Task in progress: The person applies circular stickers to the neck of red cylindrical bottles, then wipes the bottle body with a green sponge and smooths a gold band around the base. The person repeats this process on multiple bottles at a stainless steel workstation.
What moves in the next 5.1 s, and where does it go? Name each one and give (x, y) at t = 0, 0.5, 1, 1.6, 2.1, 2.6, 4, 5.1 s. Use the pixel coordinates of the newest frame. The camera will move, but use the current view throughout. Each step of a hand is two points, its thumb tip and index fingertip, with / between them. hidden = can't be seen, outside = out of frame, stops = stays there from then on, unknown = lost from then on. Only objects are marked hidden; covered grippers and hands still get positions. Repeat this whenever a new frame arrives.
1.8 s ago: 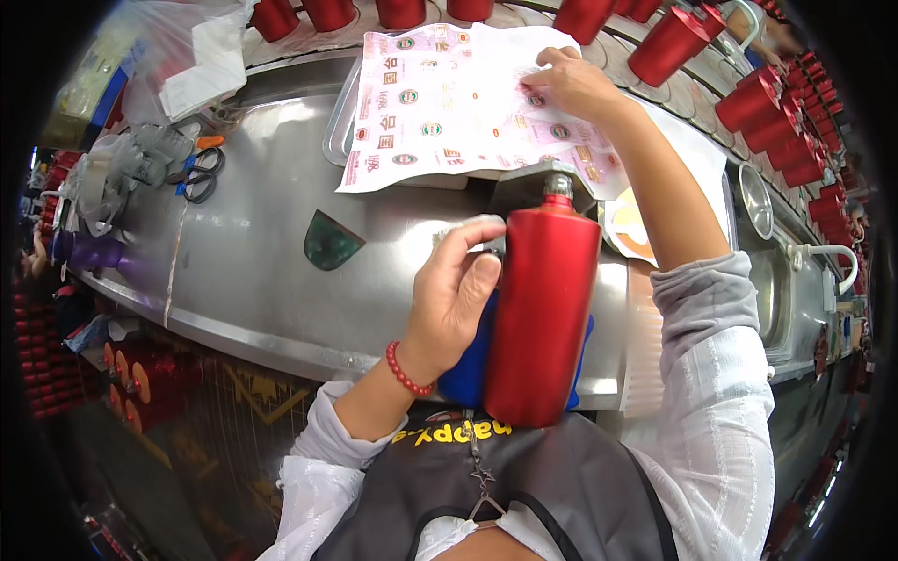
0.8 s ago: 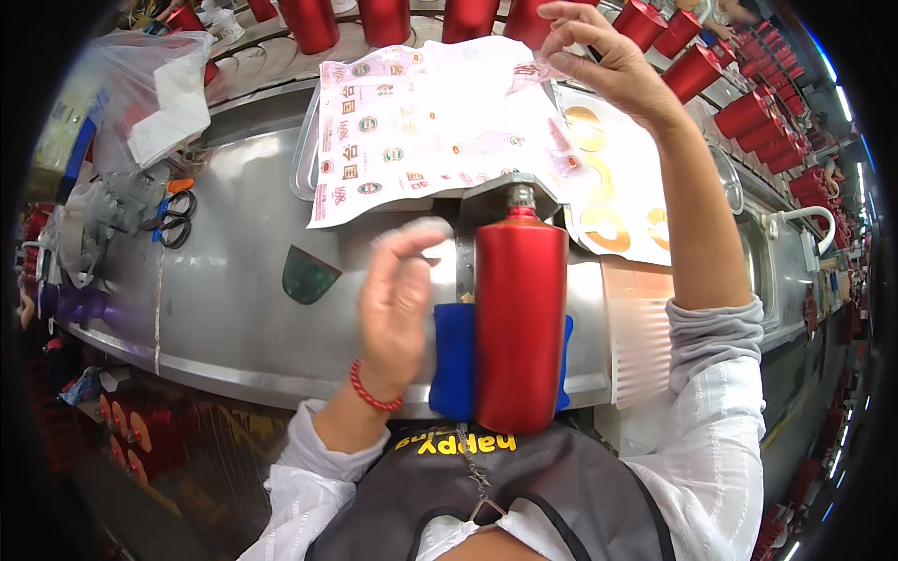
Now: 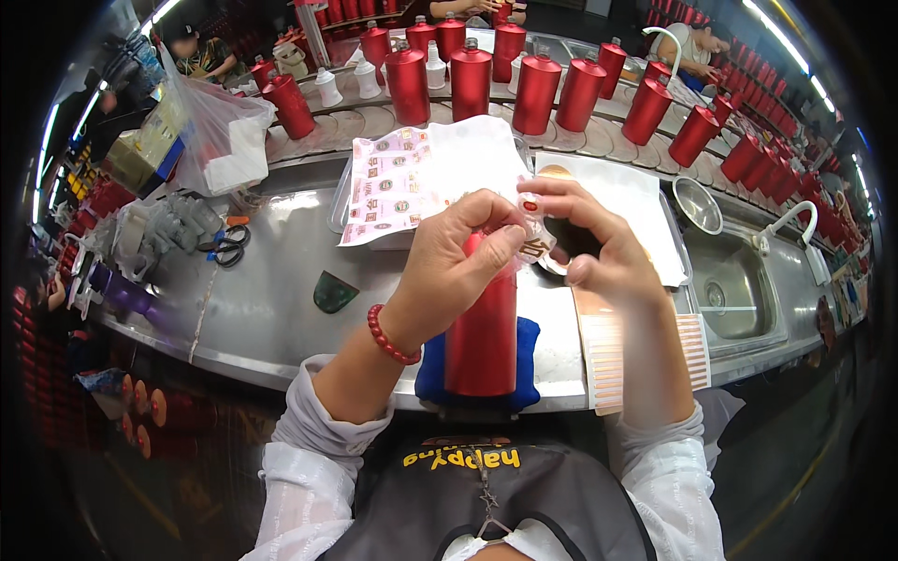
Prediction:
red cylindrical bottle: (481, 325) (481, 325) (481, 325) (482, 306) (482, 311) (479, 304) (480, 308) (478, 312)
printed label decal: (533, 231) (524, 299) (489, 301) (485, 316) stops
dark green scraper: (572, 237) (609, 260) (530, 248) (535, 272) (526, 272) hidden hidden (535, 347)
left hand: (516, 236)/(519, 235) (499, 317)/(496, 306) (502, 356)/(488, 294) (489, 331)/(482, 270) (477, 257)/(470, 241) (471, 304)/(469, 255) (477, 260)/(466, 237) (473, 366)/(446, 274)
right hand: (570, 276)/(525, 209) (550, 265)/(559, 248) (499, 250)/(507, 243) (501, 303)/(495, 260) (498, 273)/(515, 237) (503, 303)/(518, 241) (498, 276)/(520, 238) (498, 379)/(524, 282)

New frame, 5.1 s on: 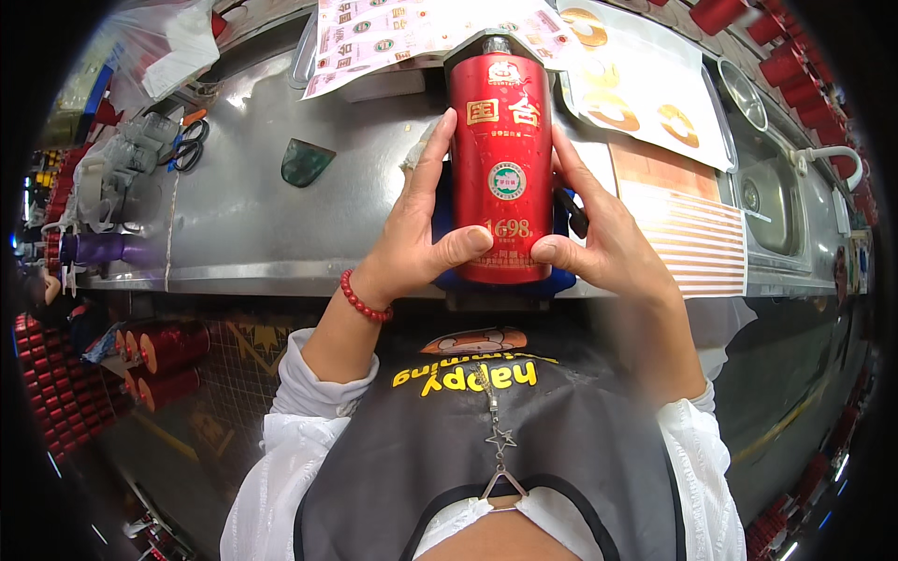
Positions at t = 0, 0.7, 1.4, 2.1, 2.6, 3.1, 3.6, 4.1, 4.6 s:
dark green scraper: (305, 163) (305, 163) (307, 166) (449, 104) (470, 203) (437, 235) (434, 165) (450, 207) (448, 110)
dark green scraper: (575, 217) (510, 17) (533, 64) (554, 116) (544, 209) (561, 242) (564, 171) (568, 201) (556, 115)
left hand: (494, 244)/(447, 117) (477, 238)/(434, 130) (320, 181)/(301, 144) (429, 85)/(439, 85) (473, 191)/(451, 156) (435, 218)/(417, 192) (428, 150)/(416, 131) (462, 212)/(454, 178) (453, 103)/(448, 86)
right hand: (529, 261)/(555, 130) (506, 61)/(516, 44) (511, 114)/(529, 98) (545, 100)/(545, 87) (550, 191)/(549, 157) (558, 228)/(560, 197) (560, 143)/(557, 130) (552, 208)/(555, 181) (541, 110)/(555, 94)

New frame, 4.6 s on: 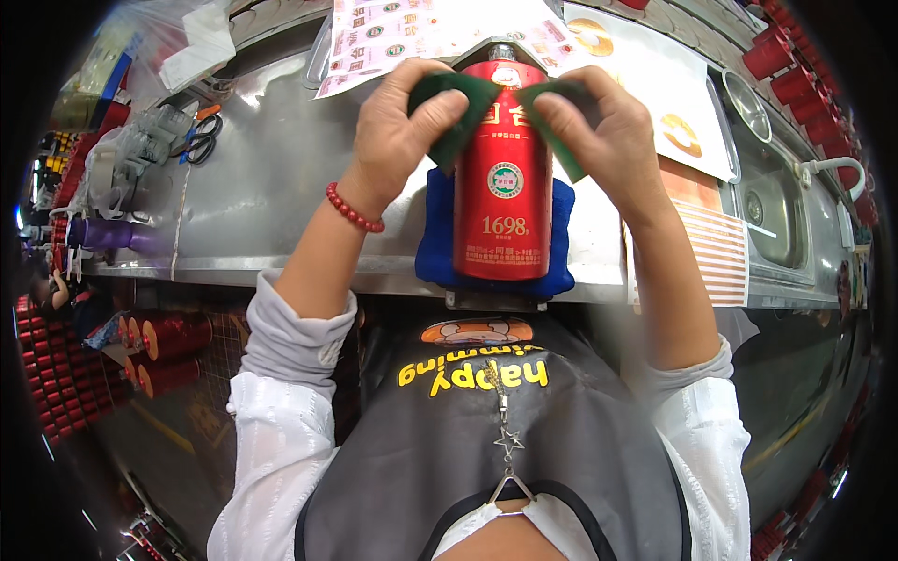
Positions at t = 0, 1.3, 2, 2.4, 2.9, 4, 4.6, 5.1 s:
dark green scraper: (455, 112) (378, 188) stops
left hand: (459, 105)/(455, 90) (410, 213)/(379, 168) (469, 255)/(455, 259) (465, 253)/(454, 257) (462, 252)/(450, 255) (466, 254)/(455, 256) stops
right hand: (542, 114)/(557, 100) (668, 198)/(674, 195) (533, 273)/(551, 263) stops

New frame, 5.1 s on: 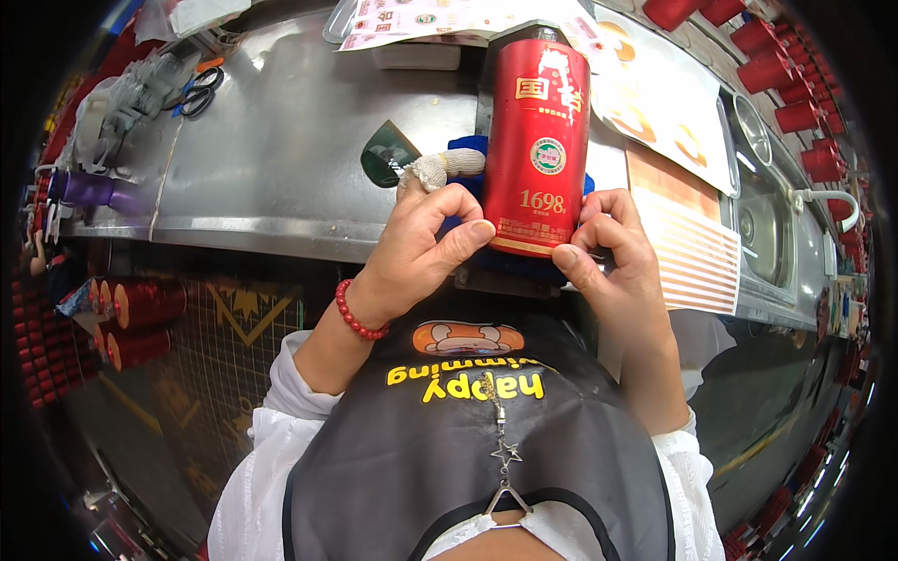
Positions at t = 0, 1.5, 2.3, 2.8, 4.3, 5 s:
dark green scraper: hidden hidden hidden hidden (625, 264) (645, 276)
thin gold band: (523, 247) (528, 245) (527, 248) (529, 248) (577, 256) (552, 254)
left hand: (490, 234)/(475, 231) (467, 268)/(483, 241) (517, 264)/(489, 161) (529, 258)/(513, 148) (522, 259)/(563, 245) (483, 222)/(469, 161)
right hand: (552, 254)/(575, 253) (564, 252)/(583, 253) (570, 256)/(587, 258) (573, 254)/(587, 258) (592, 261)/(608, 269) (601, 280)/(616, 282)

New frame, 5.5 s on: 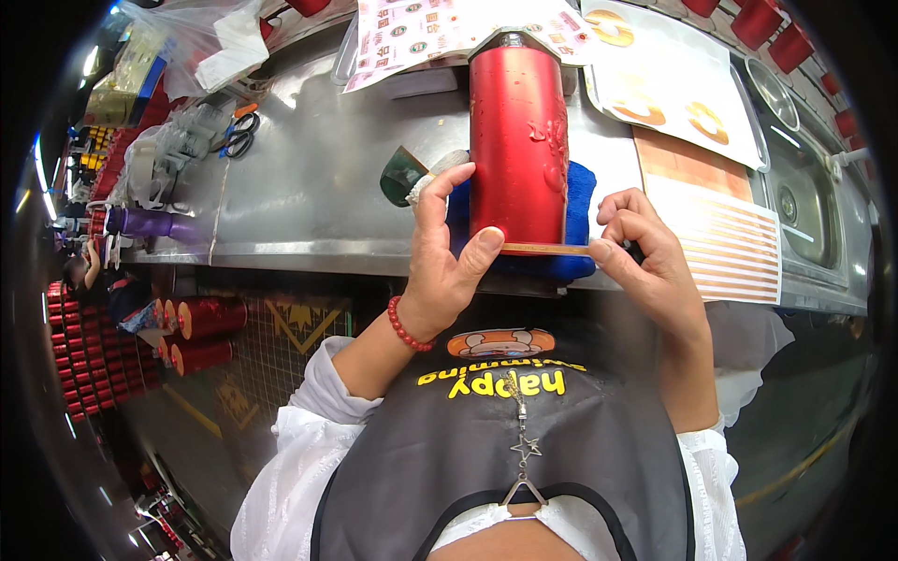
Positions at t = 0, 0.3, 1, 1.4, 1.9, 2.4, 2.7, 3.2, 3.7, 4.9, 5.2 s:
dark green scraper: (633, 251) (624, 252) (603, 248) (603, 248) (604, 249) (599, 256) (596, 260) (595, 260) (595, 257) (597, 257) (587, 251)
thin gold band: (540, 248) (528, 249) (513, 247) (513, 247) (518, 247) (514, 247) (525, 249) (526, 249) (525, 249) (531, 251) (517, 248)
left hand: (502, 236)/(467, 165) (527, 256)/(483, 159) (520, 260)/(466, 159) (526, 264)/(466, 157) (530, 259)/(474, 155) (499, 257)/(458, 162) (515, 238)/(464, 153) (522, 238)/(468, 151) (521, 237)/(469, 151) (525, 238)/(465, 155) (497, 288)/(504, 252)
right hand: (591, 252)/(612, 257) (584, 252)/(605, 258) (563, 253)/(589, 256) (561, 251)/(584, 257) (561, 252)/(582, 257) (561, 261)/(571, 238) (560, 280)/(540, 245) (559, 278)/(537, 247) (559, 276)/(536, 248) (563, 277)/(543, 244) (570, 274)/(556, 233)

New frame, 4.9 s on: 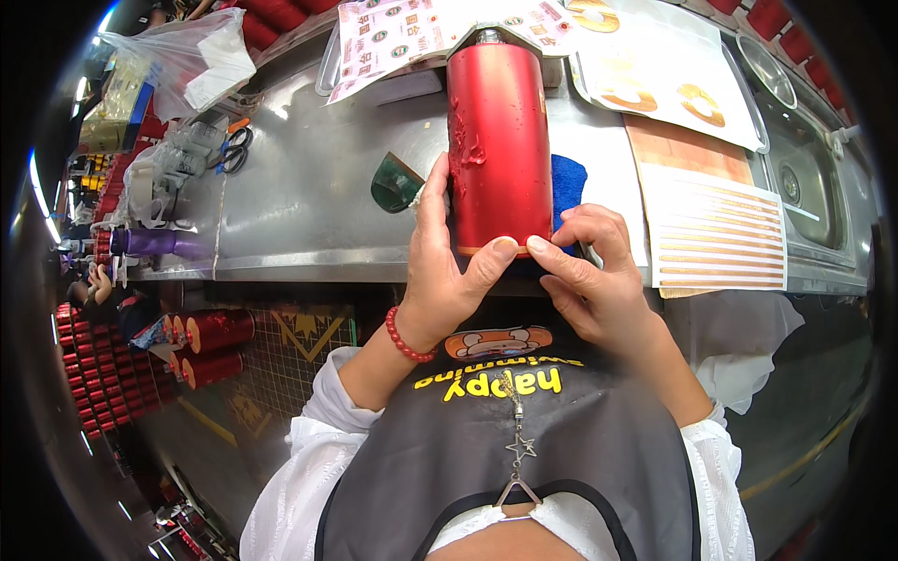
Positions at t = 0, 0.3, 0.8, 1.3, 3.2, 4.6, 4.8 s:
red cylindrical bottle: (500, 146) (499, 145) (498, 144) (503, 131) (226, 389) hidden hidden
dark green scraper: (394, 184) (394, 184) (394, 184) (394, 184) (394, 184) (374, 219) (348, 206)
dark green scraper: (589, 254) (577, 248) (557, 239) (554, 244) hidden hidden hidden
red cylindrical bottle: hidden hidden hidden hidden hidden outside (330, 8)
left hand: (512, 239)/(449, 158) (488, 290)/(492, 254) (497, 254)/(501, 199) (518, 251)/(493, 170) (174, 410)/(175, 400) (387, 249)/(379, 203) (345, 235)/(300, 178)
right hand: (557, 275)/(531, 244) (564, 271)/(543, 232) (552, 213)/(555, 200) (547, 222)/(551, 208) (443, 296)/(399, 246) unknown

